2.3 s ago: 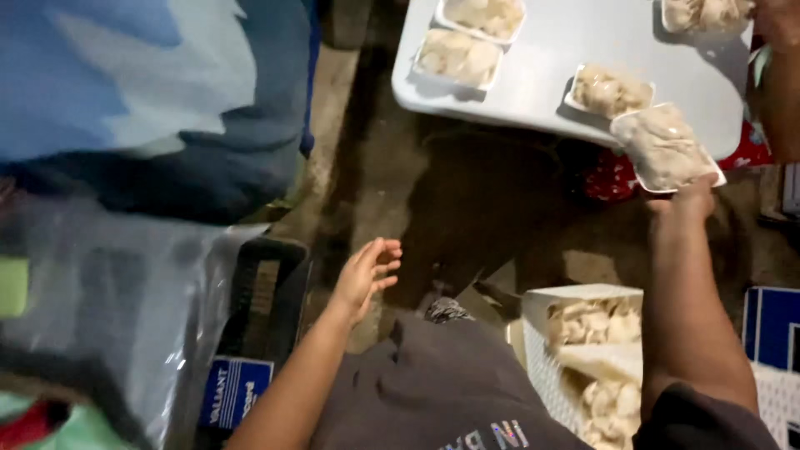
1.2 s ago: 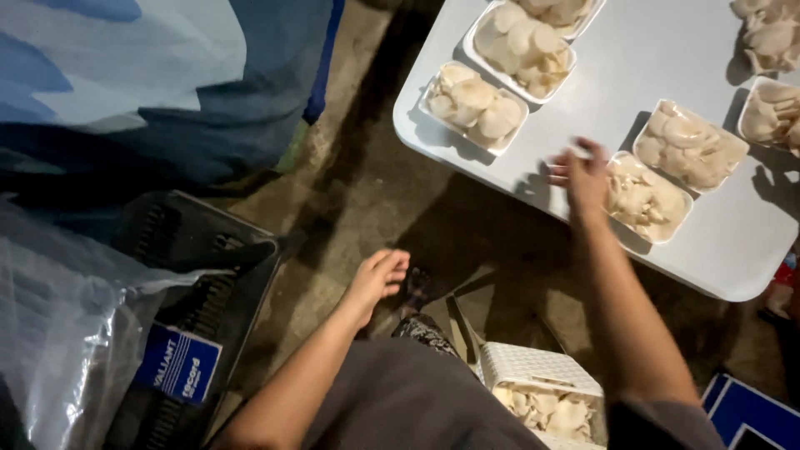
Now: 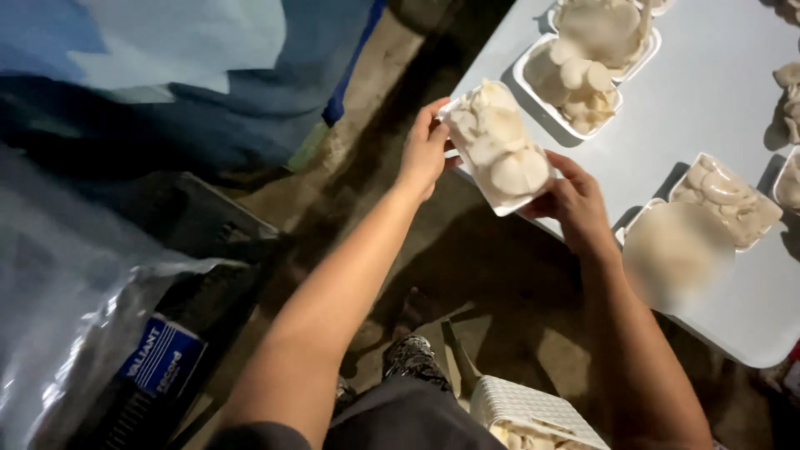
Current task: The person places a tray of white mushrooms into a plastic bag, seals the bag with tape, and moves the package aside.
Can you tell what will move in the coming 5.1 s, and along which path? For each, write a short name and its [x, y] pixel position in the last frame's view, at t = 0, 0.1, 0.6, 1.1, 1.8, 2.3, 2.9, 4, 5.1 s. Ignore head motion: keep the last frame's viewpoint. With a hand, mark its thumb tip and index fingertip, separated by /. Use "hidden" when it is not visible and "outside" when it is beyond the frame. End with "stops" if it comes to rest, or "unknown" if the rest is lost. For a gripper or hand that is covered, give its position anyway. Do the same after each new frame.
white foam tray of white mushrooms: [499, 146] [499, 146] [294, 256] outside outside outside outside outside outside
left hand: [442, 127]/[447, 102] [434, 130]/[439, 100] [34, 358]/[63, 282] outside outside outside outside outside outside
right hand: [547, 182]/[541, 152] [554, 186]/[546, 154] [361, 362]/[327, 312] outside outside outside outside outside [53, 424]/[58, 417]

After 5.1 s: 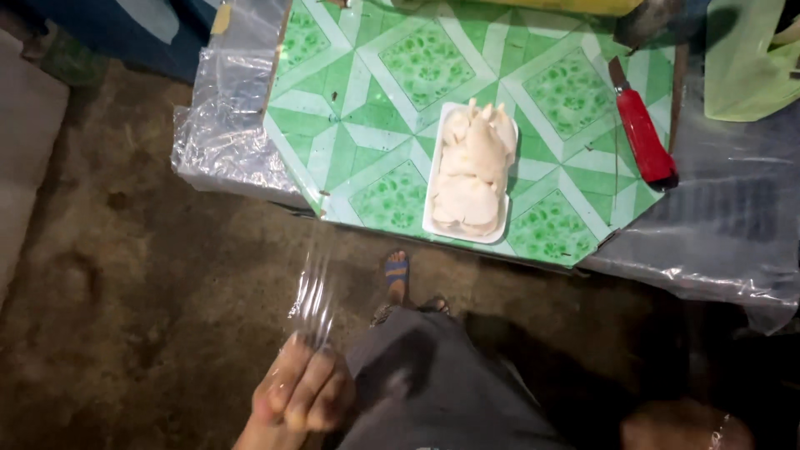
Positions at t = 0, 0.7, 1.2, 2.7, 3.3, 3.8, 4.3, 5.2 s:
white foam tray of white mushrooms: [471, 172] [471, 172] [471, 172] [471, 172] [471, 172] [471, 172] [471, 172] [536, 198]
sheet of clear cling film: [494, 238] [468, 158] [469, 155] [479, 154] [486, 159] [487, 158] [482, 165] [542, 190]
yellow roll of cling film: [550, 5] outside outside stops
red utility knife: [641, 129] [641, 129] [641, 129] [689, 89] [651, 141] stops
left hand: [273, 410]/[283, 395] [376, 222]/[373, 209] [421, 276]/[390, 278] [509, 174]/[505, 125] [498, 158]/[499, 123] [496, 149]/[501, 106] [507, 158]/[506, 133] [540, 152]/[547, 68]
right hand: [656, 291]/[665, 295] [541, 268]/[532, 266] [618, 251]/[617, 248] [677, 106]/[678, 110] [492, 164]/[499, 125] [544, 109]/[543, 90] [524, 132]/[548, 86] [589, 192]/[527, 136]

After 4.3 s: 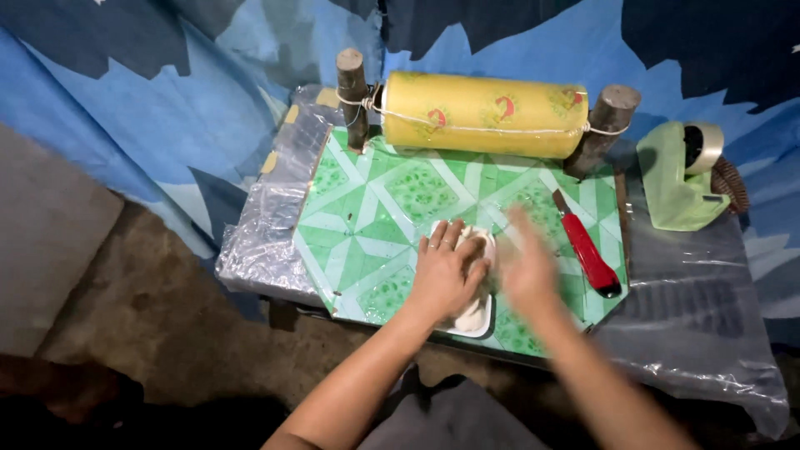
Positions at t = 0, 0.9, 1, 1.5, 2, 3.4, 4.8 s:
white foam tray of white mushrooms: [464, 280] [505, 298] [521, 292] [557, 281] [546, 283] [457, 250] [457, 251]
sheet of clear cling film: [468, 270] [505, 290] [513, 287] [532, 268] [546, 280] [456, 246] [457, 251]
left hand: [485, 264]/[483, 245] [483, 264]/[491, 209] [444, 229]/[453, 183] [456, 207]/[466, 225] [521, 250]/[522, 260] [468, 226]/[478, 228] [476, 235]/[475, 238]
right hand: [497, 244]/[511, 211] [536, 291]/[495, 249] [559, 294]/[510, 242] [616, 291]/[541, 250] [570, 281]/[538, 225] [516, 308]/[528, 298] [541, 206]/[553, 202]

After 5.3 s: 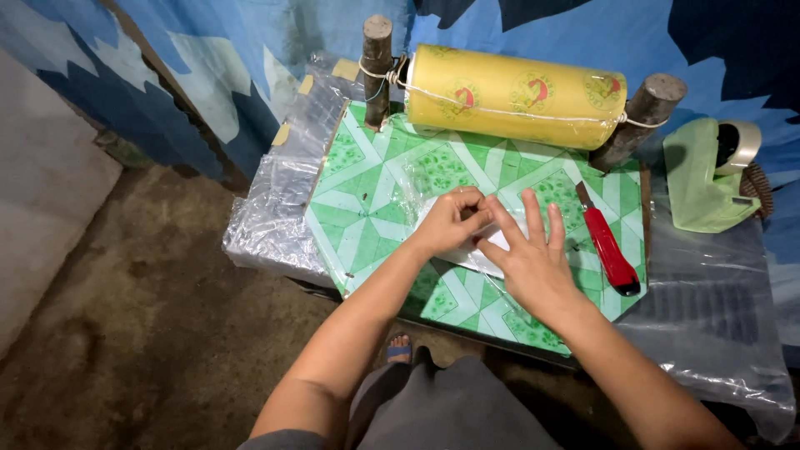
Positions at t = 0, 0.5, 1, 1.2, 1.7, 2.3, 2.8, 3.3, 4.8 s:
left hand: [493, 216]/[486, 220] [486, 200]/[490, 225] [458, 177]/[488, 203] [465, 181]/[490, 206] [467, 184]/[490, 207] [512, 227]/[497, 212] [509, 224]/[503, 217] [518, 232]/[517, 216] [512, 224]/[509, 250]
right hand: [511, 254]/[481, 247] [562, 299]/[570, 294] [492, 293]/[501, 250] [466, 280]/[477, 237] [511, 280]/[519, 271] [532, 277]/[537, 289] [525, 273]/[561, 233] [545, 253]/[549, 223] [550, 304]/[550, 307]

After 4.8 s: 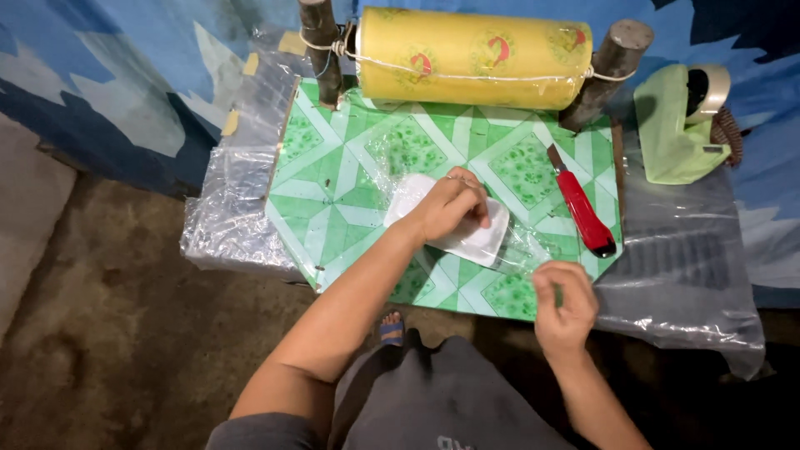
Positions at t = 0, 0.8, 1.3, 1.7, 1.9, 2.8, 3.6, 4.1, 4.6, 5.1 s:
white foam tray of white mushrooms: [448, 220] [451, 215] [452, 218] [444, 204] [443, 209] [442, 206] [441, 207] [436, 213] [435, 210] [447, 215]
sheet of clear cling film: [455, 221] [458, 216] [462, 217] [444, 201] [444, 207] [431, 207] [423, 208] [424, 216] [427, 210] [443, 215]
left hand: [487, 196]/[487, 223] [494, 195]/[485, 199] [451, 152]/[459, 138] [379, 132]/[368, 126] [301, 123]/[308, 121] [326, 226]/[316, 228] [342, 137]/[342, 122] [295, 182]/[280, 171] [336, 192]/[344, 197] [341, 176]/[344, 175]
right hand: [532, 275]/[533, 278] [554, 218]/[560, 226] [575, 215]/[569, 218] [396, 240]/[429, 151] [393, 253]/[420, 159] [394, 249]/[428, 164] [420, 182]/[425, 153] [392, 276]/[378, 207] [405, 265]/[394, 214] [444, 187]/[452, 197]

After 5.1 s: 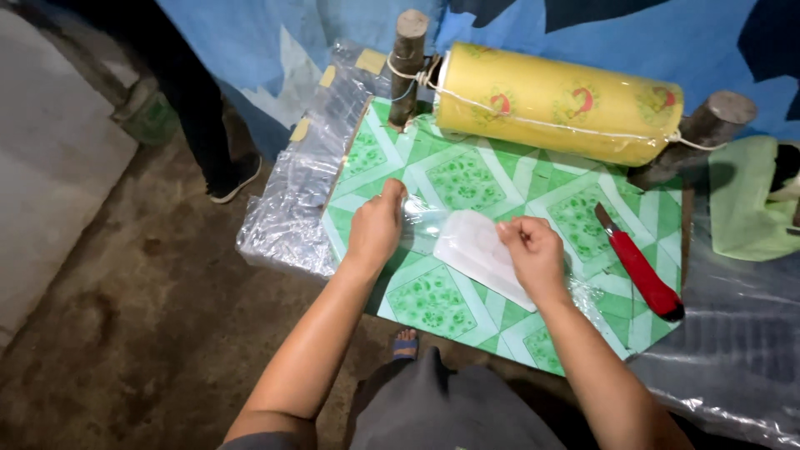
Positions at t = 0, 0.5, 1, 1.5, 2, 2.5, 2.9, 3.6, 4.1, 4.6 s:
white foam tray of white mushrooms: [496, 257] [495, 260] [502, 254] [576, 332] [539, 388] [543, 403] [565, 416] [580, 447] [577, 448] outside
sheet of clear cling film: [492, 256] [482, 254] [498, 253] [571, 335] [539, 380] [547, 376] [570, 396] [585, 422] [582, 423] [599, 421]
left hand: [397, 201]/[400, 201] [394, 202]/[386, 202] [507, 279]/[512, 240] [558, 295]/[553, 276] [551, 309]/[551, 316] [595, 204]/[588, 196] [617, 342]/[590, 348] [621, 347]/[615, 363] [619, 351]/[617, 358] [615, 337]/[601, 357]
right hand: [498, 228]/[504, 240] [493, 232]/[517, 229] [609, 257]/[640, 223] [607, 309]/[616, 271] [570, 335]/[563, 312] [554, 378]/[572, 333] [567, 387]/[589, 335] [708, 309]/[678, 305] [771, 325]/[724, 302] [733, 320]/[737, 324]

